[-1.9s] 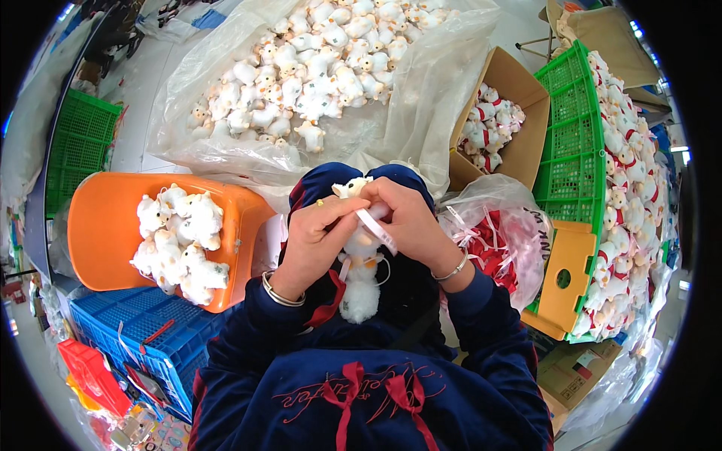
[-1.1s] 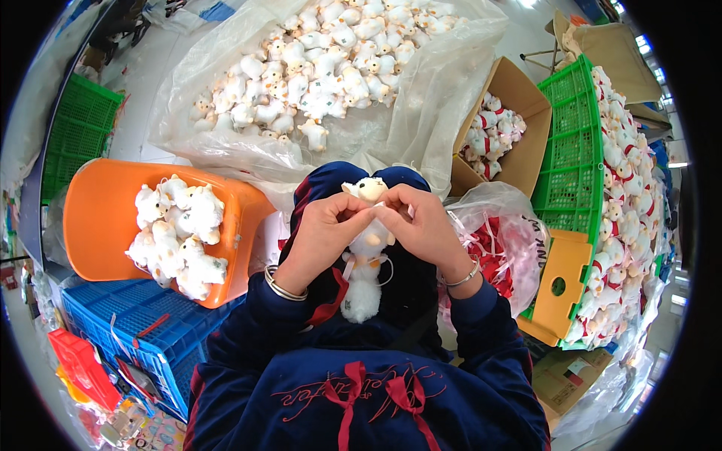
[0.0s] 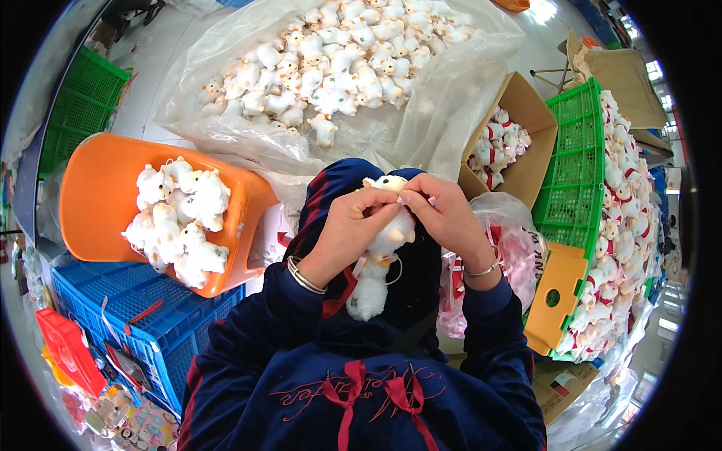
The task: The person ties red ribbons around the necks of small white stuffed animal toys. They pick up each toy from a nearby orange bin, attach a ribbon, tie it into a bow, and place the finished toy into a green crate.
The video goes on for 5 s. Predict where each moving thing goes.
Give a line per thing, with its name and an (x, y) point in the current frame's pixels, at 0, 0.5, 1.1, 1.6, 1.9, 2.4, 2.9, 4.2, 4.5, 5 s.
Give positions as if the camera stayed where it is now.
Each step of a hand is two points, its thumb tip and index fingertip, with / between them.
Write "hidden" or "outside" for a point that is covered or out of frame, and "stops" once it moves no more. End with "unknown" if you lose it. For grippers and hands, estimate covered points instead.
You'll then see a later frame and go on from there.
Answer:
right hand: (404, 195)/(405, 201) (432, 180)/(427, 197) (432, 181)/(423, 179) (416, 222)/(414, 224) (416, 195)/(418, 211) (408, 213)/(401, 205) (403, 202)/(400, 198) (404, 210)/(403, 210) (404, 212)/(405, 212) (402, 216)/(404, 209)

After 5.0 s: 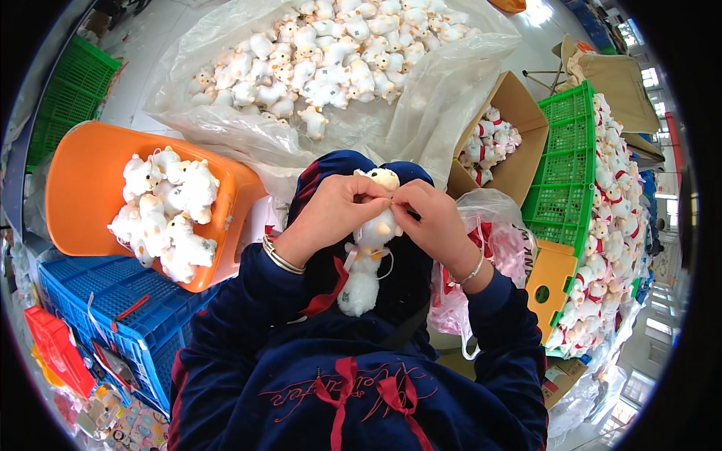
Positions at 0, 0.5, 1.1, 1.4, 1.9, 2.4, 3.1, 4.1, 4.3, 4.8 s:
pink ribbon with red cape: (390, 202) (391, 201) (363, 216) (363, 215) (386, 204) (386, 204) (380, 203) (386, 205) stops
left hand: (384, 200)/(384, 202) (385, 200)/(386, 196) (378, 201)/(370, 196) (375, 200)/(373, 194) (377, 203)/(373, 197) (378, 204)/(374, 197) (377, 206)/(369, 197) (380, 209)/(379, 197) (381, 208)/(377, 198) (371, 205)/(361, 200)

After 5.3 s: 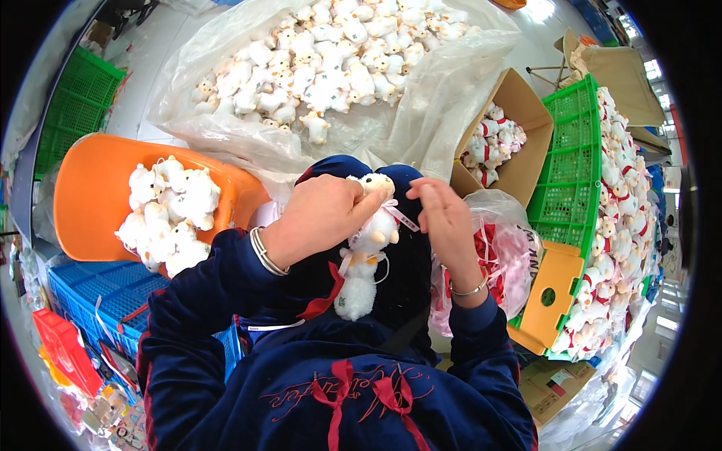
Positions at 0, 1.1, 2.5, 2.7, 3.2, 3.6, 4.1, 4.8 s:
pink ribbon with red cape: (389, 206) (373, 216) (366, 224) (374, 221) (369, 214) (367, 210) (370, 211) (372, 219)
left hand: (374, 198)/(349, 209) (364, 208)/(359, 222) (352, 218)/(355, 226) (356, 214)/(358, 222) (347, 208)/(354, 210) (370, 214)/(361, 219) (364, 214)/(362, 220) (360, 212)/(359, 225)
right hand: (422, 192)/(417, 181) (391, 212)/(391, 216) (380, 215)/(377, 224) (413, 210)/(411, 212) (387, 212)/(383, 210) (378, 209)/(378, 215) (377, 206)/(379, 214) (383, 207)/(381, 219)

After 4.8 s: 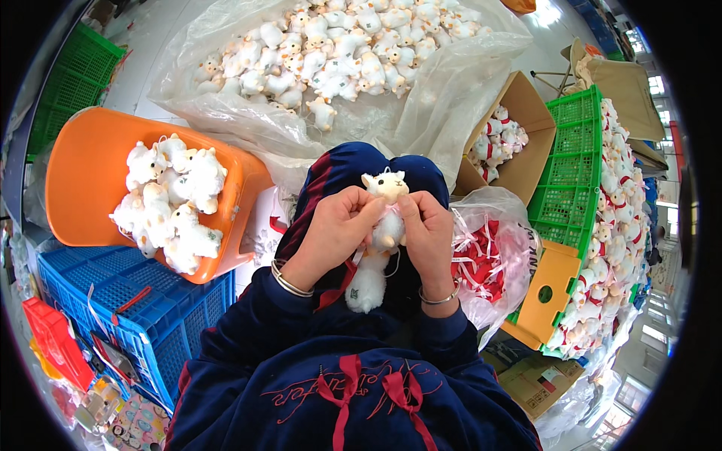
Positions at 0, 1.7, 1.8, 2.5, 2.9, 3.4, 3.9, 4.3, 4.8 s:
white plush lamb toy: (387, 210) (391, 209) (391, 209) (404, 211) (543, 141) hidden hidden hidden hidden
pink ribbon with red cape: (390, 209) (398, 208) (396, 207) (406, 219) (546, 143) hidden hidden hidden hidden
white plush lamb toy: (368, 282) (368, 282) (368, 282) (368, 282) (368, 282) (368, 282) (367, 272) (365, 267) (381, 315)
pink ribbon with red cape: (335, 293) (335, 293) (335, 293) (335, 293) (335, 293) (335, 293) (344, 269) (350, 266) (358, 244)
left hand: (379, 201)/(376, 214) (387, 210)/(376, 212) (389, 217)/(376, 214) (401, 253)/(391, 233) (370, 226)/(374, 216) (334, 235)/(335, 235) (343, 290)/(327, 267) (344, 277)/(343, 271) (344, 257)/(346, 251)
right hand: (402, 198)/(398, 209) (410, 199)/(404, 209) (413, 202)/(408, 207) (396, 251)/(426, 217) (541, 197)/(566, 190) (472, 244)/(474, 243) (367, 295)/(387, 279) (344, 300)/(372, 265) (405, 326)/(386, 274)

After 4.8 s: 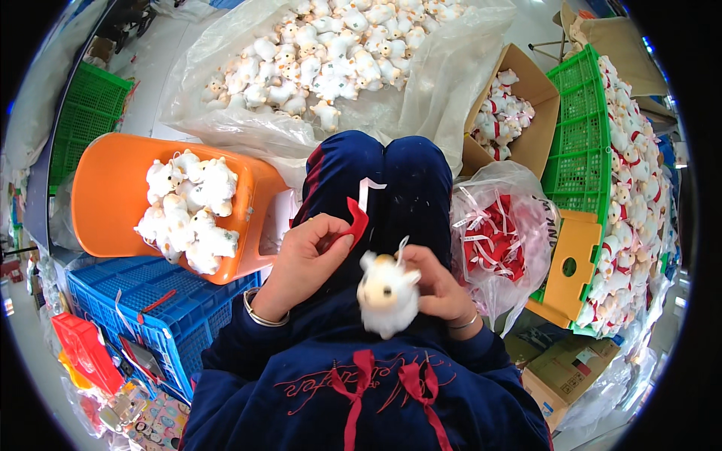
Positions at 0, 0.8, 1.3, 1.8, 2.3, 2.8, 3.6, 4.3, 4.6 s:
white plush lamb toy: (387, 294) (368, 322) (360, 321) (359, 328) (365, 292) (373, 278) (381, 261) stops
pink ribbon with red cape: (355, 224) (386, 276) (368, 280) (385, 286) (388, 274) (404, 280) (407, 260) stops
left hand: (346, 240)/(348, 234) (385, 292)/(388, 281) (373, 298)/(377, 279) (353, 314)/(369, 298) (351, 305)/(361, 284) (361, 287)/(366, 277) (367, 263)/(366, 261) (366, 273)/(360, 270) (368, 271)/(361, 266)
right hand: (415, 306)/(391, 254) (383, 338)/(370, 313) (379, 335)/(375, 289) (376, 341)/(372, 310) (379, 310)/(385, 268) (382, 299)/(391, 280) (394, 274)/(399, 257) (385, 274)/(400, 261) (386, 270)/(403, 265)

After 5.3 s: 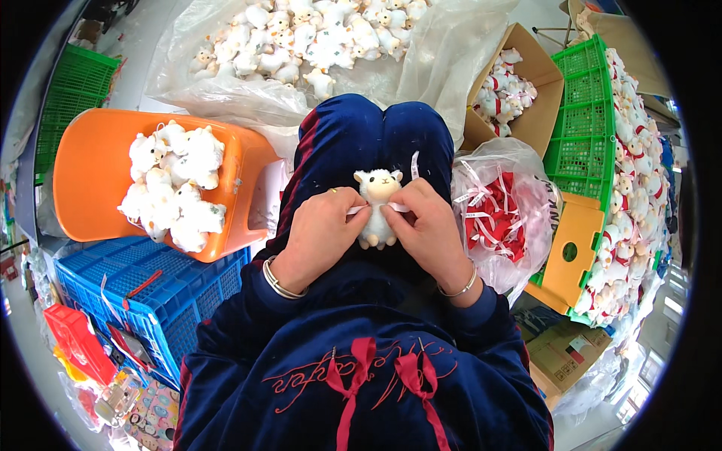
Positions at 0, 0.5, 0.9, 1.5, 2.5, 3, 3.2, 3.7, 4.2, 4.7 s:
pink ribbon with red cape: (396, 207) (388, 203) (380, 205) (372, 197) (385, 191) (384, 205) (382, 208) (390, 198) (388, 203) (382, 204)
left hand: (364, 211)/(358, 207) (377, 202)/(377, 197) (381, 210)/(388, 201) (388, 203)/(390, 207) (380, 191)/(387, 205) (386, 217)/(397, 199) (393, 214)/(396, 199) (390, 204)/(392, 205) (379, 207)/(383, 197) (377, 207)/(383, 195)
right hand: (387, 212)/(392, 204) (390, 210)/(391, 199) (384, 214)/(382, 205) (424, 130)/(416, 113) (389, 227)/(387, 218) (390, 216)/(384, 205) (390, 210)/(386, 201) (407, 209)/(403, 196) (415, 209)/(426, 204) (399, 224)/(398, 231)

